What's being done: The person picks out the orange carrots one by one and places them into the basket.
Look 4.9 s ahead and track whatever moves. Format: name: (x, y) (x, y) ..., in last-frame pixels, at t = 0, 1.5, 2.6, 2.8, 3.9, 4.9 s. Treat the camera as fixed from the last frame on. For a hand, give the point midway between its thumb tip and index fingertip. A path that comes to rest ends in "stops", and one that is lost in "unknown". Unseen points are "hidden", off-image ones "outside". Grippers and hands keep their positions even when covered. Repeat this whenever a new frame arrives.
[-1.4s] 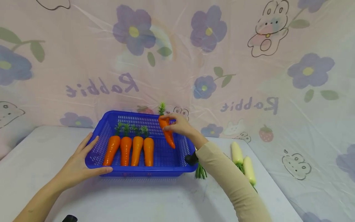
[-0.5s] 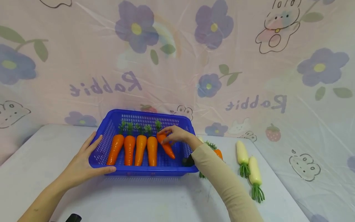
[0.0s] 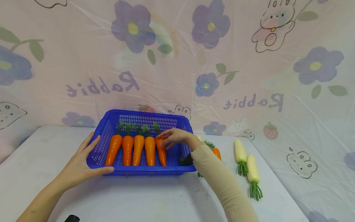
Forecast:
orange carrot with green top: (217, 155) (217, 155) (217, 155) (217, 155) (217, 155) (222, 169)
right hand: (160, 141) (173, 123) (195, 130) (198, 132) (211, 147) (214, 159)

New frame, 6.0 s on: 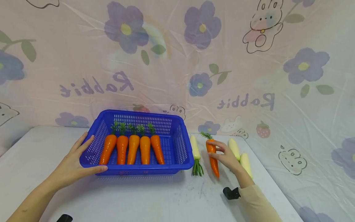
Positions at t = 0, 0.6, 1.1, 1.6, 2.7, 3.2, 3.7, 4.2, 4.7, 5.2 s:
orange carrot with green top: (213, 157) (210, 148) (203, 138) (194, 130) (172, 128) (166, 132) (166, 140) (166, 144) (169, 149) (169, 149)
right hand: (211, 148) (207, 140) (200, 129) (191, 122) (168, 119) (162, 124) (161, 133) (161, 137) (162, 134) (167, 123)

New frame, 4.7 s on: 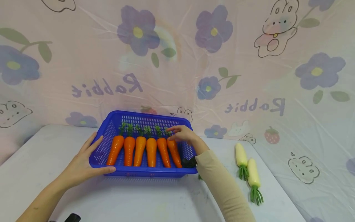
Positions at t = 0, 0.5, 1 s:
right hand: (168, 136) (174, 125) (184, 124)

